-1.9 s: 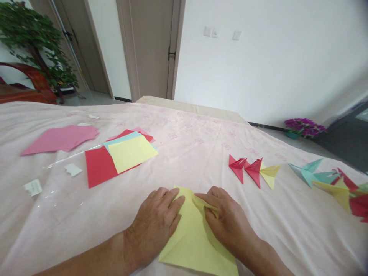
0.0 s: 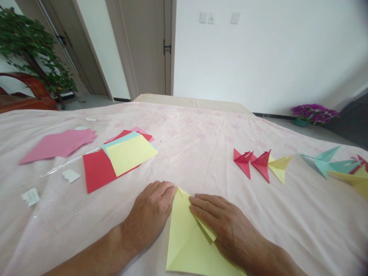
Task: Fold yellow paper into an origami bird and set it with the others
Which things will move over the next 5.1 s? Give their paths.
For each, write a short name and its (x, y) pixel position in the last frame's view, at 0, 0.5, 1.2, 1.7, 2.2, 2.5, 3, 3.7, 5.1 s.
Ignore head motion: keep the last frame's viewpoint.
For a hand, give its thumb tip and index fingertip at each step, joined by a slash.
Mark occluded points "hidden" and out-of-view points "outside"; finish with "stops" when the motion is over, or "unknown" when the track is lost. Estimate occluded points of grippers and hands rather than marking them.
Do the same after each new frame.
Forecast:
right hand: (218, 226)/(188, 210) (215, 221)/(190, 207) (221, 212)/(199, 202) (227, 226)/(199, 210) (218, 219)/(198, 209) (216, 223)/(199, 212) (214, 232)/(200, 219) (208, 216)/(194, 205) (203, 214)/(188, 200)

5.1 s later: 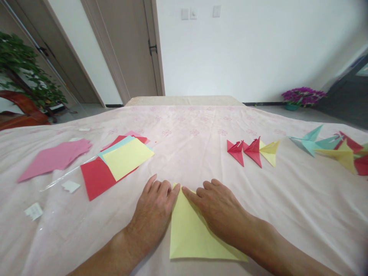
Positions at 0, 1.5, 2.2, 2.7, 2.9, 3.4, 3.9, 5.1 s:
yellow origami paper sheet: (194, 225) (202, 228) (204, 225) (182, 214) (178, 209) (178, 185) (178, 188) (185, 199)
left hand: (170, 196)/(181, 186) (188, 214)/(191, 194) outside/(220, 228) (162, 199)/(176, 218) (153, 193)/(170, 216) (187, 208)/(205, 200) (172, 216)/(188, 207) (190, 181)/(189, 187)
right hand: (201, 204)/(186, 194) (219, 207)/(204, 204) (233, 219)/(223, 220) (222, 255)/(207, 262) (219, 211)/(196, 208) (198, 223)/(191, 217) (219, 209)/(205, 199) (215, 212)/(204, 204)

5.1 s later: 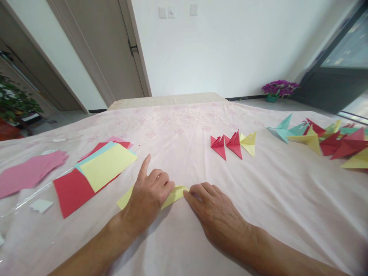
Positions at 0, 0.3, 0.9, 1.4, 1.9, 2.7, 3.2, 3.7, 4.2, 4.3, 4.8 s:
yellow origami paper sheet: (167, 200) (168, 199) (164, 193) (166, 196) (166, 196) (158, 201) (154, 202) (149, 201) (149, 200) (150, 200) (162, 197)
left hand: (170, 182)/(171, 188) (169, 189)/(175, 187) (168, 195)/(173, 192) (165, 191)/(169, 193) (164, 189)/(168, 193) (155, 187)/(164, 180) (147, 189)/(159, 178) (138, 194)/(150, 189) (141, 195)/(150, 190) (140, 194)/(149, 191) (161, 190)/(156, 193)
right hand: (198, 208)/(187, 202) (200, 208)/(189, 202) (202, 210)/(191, 204) (200, 208)/(186, 197) (196, 209)/(184, 199) (193, 207)/(179, 193) (195, 207)/(181, 197) (196, 206)/(179, 195) (195, 205)/(178, 193) (196, 206)/(179, 193) (192, 206)/(183, 201)

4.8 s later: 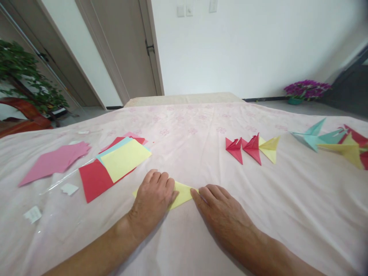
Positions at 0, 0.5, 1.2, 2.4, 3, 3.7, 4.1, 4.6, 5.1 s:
yellow origami paper sheet: (175, 195) (162, 190) (161, 189) (173, 194) (169, 194) (170, 195) (173, 195) (183, 205) (196, 215)
left hand: (174, 188)/(169, 190) (177, 199)/(188, 190) (173, 199)/(188, 189) (173, 202)/(173, 179) (168, 200)/(160, 176) (175, 233)/(186, 212) (184, 230)/(197, 217) (167, 190)/(172, 179) (173, 204)/(182, 188)
right hand: (206, 208)/(196, 201) (208, 209)/(196, 199) (216, 203)/(199, 190) (209, 206)/(195, 192) (208, 204)/(197, 194) (196, 188)/(193, 186) (191, 179)/(190, 181) (199, 184)/(200, 157) (211, 188)/(218, 166)

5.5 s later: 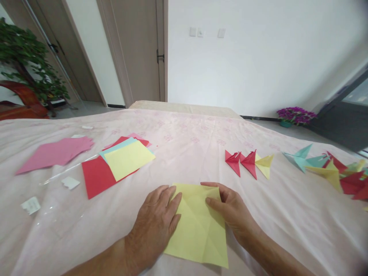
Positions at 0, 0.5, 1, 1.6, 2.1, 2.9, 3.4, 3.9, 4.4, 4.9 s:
yellow origami paper sheet: (197, 222) (192, 224) (187, 224) (185, 225) (185, 226) (191, 230) (190, 229) (189, 229) (189, 230) (192, 232)
left hand: (176, 212)/(182, 196) (176, 210)/(183, 193) (171, 201)/(176, 186) (170, 194)/(175, 187) (170, 192)/(175, 186) (172, 195)/(176, 186) (171, 194)/(177, 186) (172, 192)/(177, 185) (173, 191)/(176, 186) (180, 210)/(186, 191)
right hand: (206, 198)/(202, 186) (208, 208)/(190, 195) (202, 225)/(185, 203) (200, 226)/(185, 206) (200, 226)/(184, 205) (215, 211)/(195, 196) (210, 208)/(195, 202) (214, 218)/(194, 204) (212, 224)/(193, 208) (209, 222)/(193, 210)

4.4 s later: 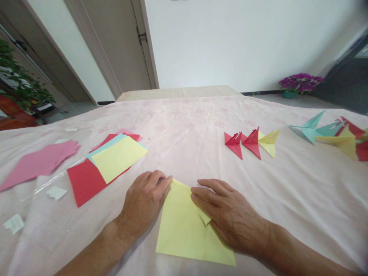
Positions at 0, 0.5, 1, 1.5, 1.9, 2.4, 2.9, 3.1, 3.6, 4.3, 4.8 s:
yellow origami paper sheet: (189, 225) (192, 227) (191, 226) (188, 225) (188, 226) (193, 228) (195, 230) (194, 230) (200, 224) (187, 200) (190, 190)
left hand: (168, 185)/(172, 179) (178, 204)/(182, 184) (181, 209)/(181, 182) (177, 200)/(176, 175) (172, 191)/(172, 169) (188, 208)/(189, 183) (186, 216)/(191, 187) (187, 220)/(193, 190) (204, 230)/(193, 188) (217, 261)/(211, 219) (174, 213)/(185, 207)
right hand: (214, 215)/(191, 201) (210, 214)/(191, 204) (209, 216)/(191, 205) (210, 214)/(190, 203) (208, 213)/(188, 202) (209, 216)/(188, 202) (213, 217)/(193, 206) (215, 229)/(196, 210) (228, 243)/(209, 222) (235, 275)/outside (219, 204)/(205, 196)

